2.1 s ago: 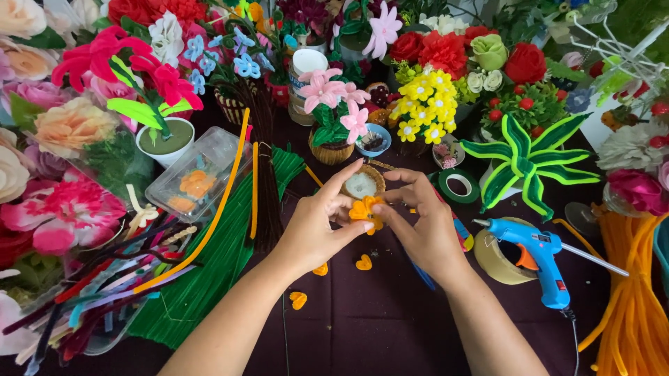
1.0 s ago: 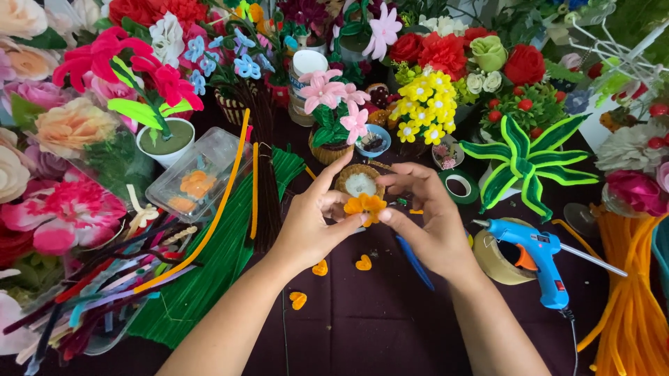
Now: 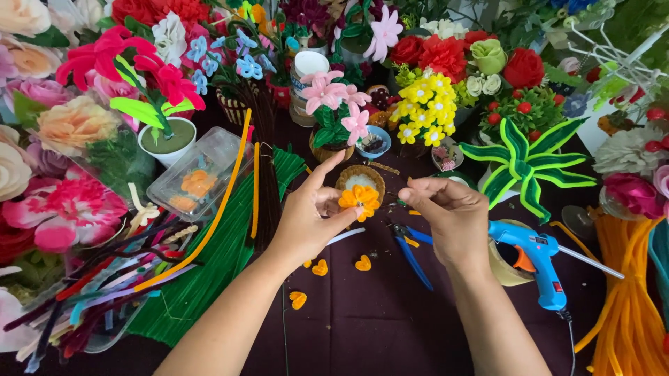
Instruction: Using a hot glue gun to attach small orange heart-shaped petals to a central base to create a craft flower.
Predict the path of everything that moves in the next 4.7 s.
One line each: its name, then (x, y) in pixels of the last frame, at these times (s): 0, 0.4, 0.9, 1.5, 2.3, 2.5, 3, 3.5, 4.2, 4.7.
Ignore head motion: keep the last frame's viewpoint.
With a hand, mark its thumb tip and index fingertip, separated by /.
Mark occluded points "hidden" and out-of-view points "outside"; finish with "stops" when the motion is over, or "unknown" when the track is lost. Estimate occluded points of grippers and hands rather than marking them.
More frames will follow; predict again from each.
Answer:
orange pipe-cleaner flower: (360, 201) (356, 195) (356, 198) (358, 206) (358, 209) (353, 195) (357, 202) (359, 192) (356, 189) (354, 185)
blue hot glue gun: (533, 248) (533, 248) (533, 248) (533, 248) (533, 248) (533, 248) (533, 248) (533, 248) (532, 246) (579, 246)
left hand: (358, 212)/(343, 151) (354, 207)/(336, 149) (356, 211)/(339, 149) (355, 219)/(351, 153) (356, 213)/(346, 153) (354, 199)/(339, 149) (364, 202)/(360, 181) (355, 194)/(357, 179) (353, 196)/(355, 176) (349, 192)/(351, 172)
right hand: (400, 191)/(412, 180) (410, 184)/(399, 177) (395, 188)/(393, 192) (368, 207)/(378, 178) (392, 189)/(383, 179) (394, 185)/(391, 208) (364, 205)/(365, 199) (391, 198)/(399, 184) (554, 274)/(541, 289) (554, 282)/(537, 264)

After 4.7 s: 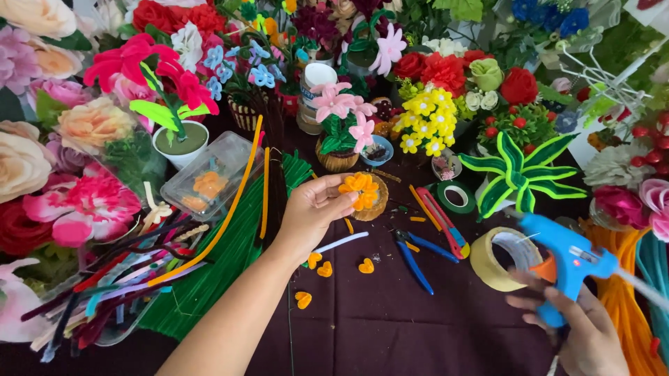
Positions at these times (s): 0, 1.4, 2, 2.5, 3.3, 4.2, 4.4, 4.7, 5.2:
blue hot glue gun: (570, 254) (407, 238) (407, 237) (411, 238) (408, 236) (422, 235) (419, 235) (479, 230) (535, 260)
left hand: (355, 196)/(357, 179) (355, 195)/(357, 176) (353, 195)/(355, 175) (353, 194)/(355, 175) (354, 196)/(355, 176) (355, 197)/(356, 176) (356, 197)/(356, 177) (356, 197)/(355, 175) (348, 189)/(346, 167)
right hand: (547, 288)/(531, 270) (402, 259)/(416, 219) (401, 259)/(415, 222) (404, 261)/(417, 224) (403, 260)/(414, 225) (413, 263)/(421, 231) (412, 262)/(418, 235) (487, 253)/(452, 244) (528, 273)/(527, 284)

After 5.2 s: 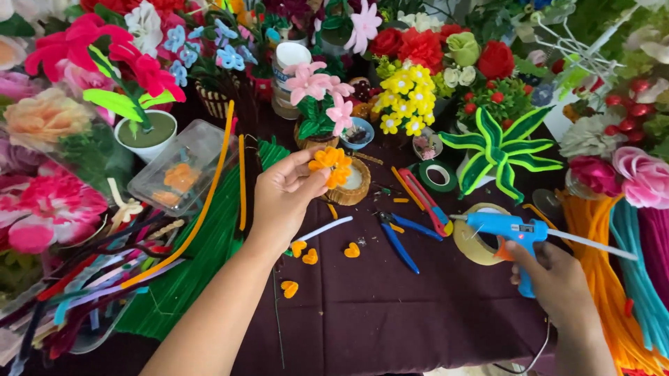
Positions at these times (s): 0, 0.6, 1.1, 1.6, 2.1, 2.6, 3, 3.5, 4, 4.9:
orange heart-shaped petal: (351, 251) (351, 251) (352, 250) (358, 181) (339, 165) hidden hidden hidden hidden hidden
left hand: (328, 173)/(324, 150) (324, 168)/(320, 147) (322, 167)/(315, 143) (326, 173)/(321, 148) (327, 173)/(321, 147) (333, 175)/(329, 150) (340, 178)/(333, 159) (335, 173)/(337, 166) (344, 181)/(341, 169) (348, 186)/(344, 158)
right hand: (510, 245)/(509, 256) (452, 239)/(447, 235) (351, 250)/(341, 241) (360, 189)/(358, 184) (350, 164)/(349, 147) (352, 165)/(355, 148) (352, 168)/(356, 148) stops

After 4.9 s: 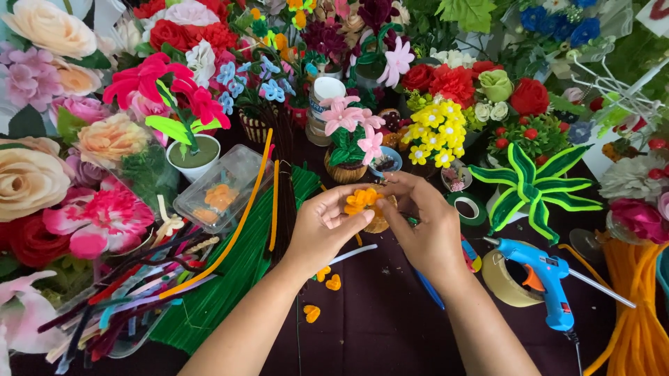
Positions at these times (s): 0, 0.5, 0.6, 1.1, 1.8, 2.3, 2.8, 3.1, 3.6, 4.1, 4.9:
orange pipe-cleaner flower: (363, 202) (369, 200) (370, 200) (370, 198) (376, 195) (374, 192) (368, 202) (362, 208) (352, 196) (355, 199) (359, 200)
blue hot glue gun: (542, 266) (542, 266) (542, 266) (542, 266) (542, 266) (542, 266) (542, 266) (542, 266) (542, 266) (540, 267) (467, 243)
left hand: (376, 216)/(373, 188) (362, 208)/(361, 169) (363, 211)/(364, 169) (365, 211)/(359, 167) (339, 185)/(321, 148) (340, 187)/(327, 153) (366, 210)/(349, 173) (366, 220)/(359, 180) (359, 209)/(352, 180) (365, 215)/(361, 186) (365, 217)/(361, 181)
right hand: (382, 201)/(386, 177) (383, 200)/(392, 173) (381, 203)/(390, 175) (384, 203)/(394, 168) (392, 197)/(403, 194) (394, 199)/(415, 169) (383, 209)/(401, 167) (379, 215)/(393, 171) (491, 199)/(479, 210) (551, 281)/(551, 302) (460, 273)/(463, 255)

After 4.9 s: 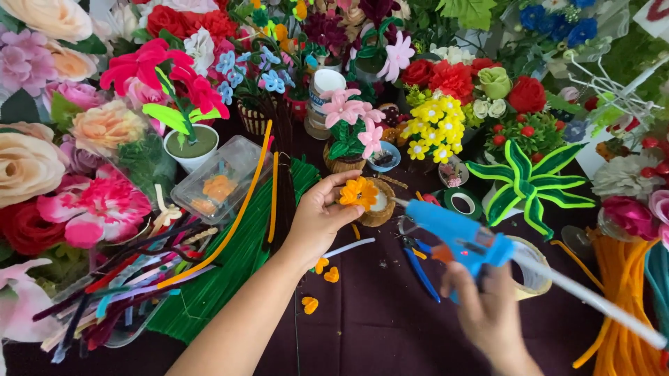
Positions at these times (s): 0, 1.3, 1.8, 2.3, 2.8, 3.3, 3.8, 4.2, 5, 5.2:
blue hot glue gun: (465, 236) (412, 235) (416, 235) (415, 235) (415, 230) (433, 216) (427, 216) (430, 211) (423, 215) (419, 216)
right hand: (457, 267)/(460, 249) (409, 262)/(430, 240) (412, 264)/(434, 236) (411, 263)/(433, 235) (412, 260)/(435, 232) (433, 240)/(427, 231) (434, 236)/(429, 242) (441, 229)/(420, 220) (428, 234)/(424, 237) (424, 237)/(418, 229)

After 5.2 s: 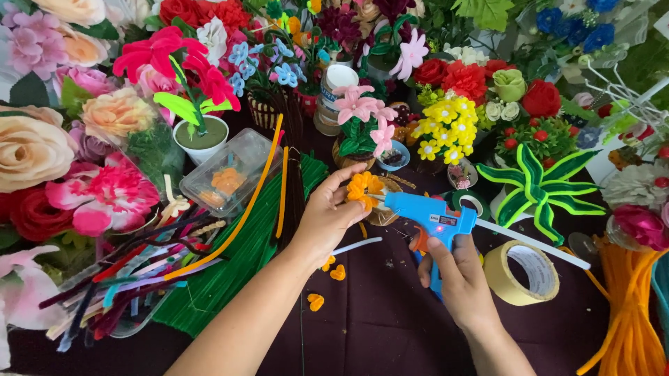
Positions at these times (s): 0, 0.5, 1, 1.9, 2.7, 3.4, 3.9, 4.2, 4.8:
orange pipe-cleaner flower: (365, 189) (364, 187) (365, 187) (366, 184) (360, 177) (359, 178) (359, 179) (359, 180) (370, 193)
blue hot glue gun: (435, 217) (432, 224) (430, 223) (525, 243) (548, 266) stops
orange heart-shaped petal: (328, 262) (328, 262) (328, 262) (328, 262) (328, 262) (319, 268) (318, 269) (316, 271) (412, 203)
left hand: (366, 206)/(366, 167) (363, 204)/(363, 163) (363, 205)/(362, 163) (365, 202)/(358, 160) (362, 196)/(352, 152) (359, 194)/(351, 150) (359, 197)/(351, 154) (359, 196)/(351, 156) (368, 210)/(367, 165)
right hand: (434, 239)/(428, 230) (427, 248)/(427, 230) (428, 247)/(428, 228) (532, 271)/(511, 260) (541, 272)/(542, 274) (325, 268)/(326, 259) (317, 277)/(319, 265) (317, 270)/(315, 265) (411, 204)/(410, 197)

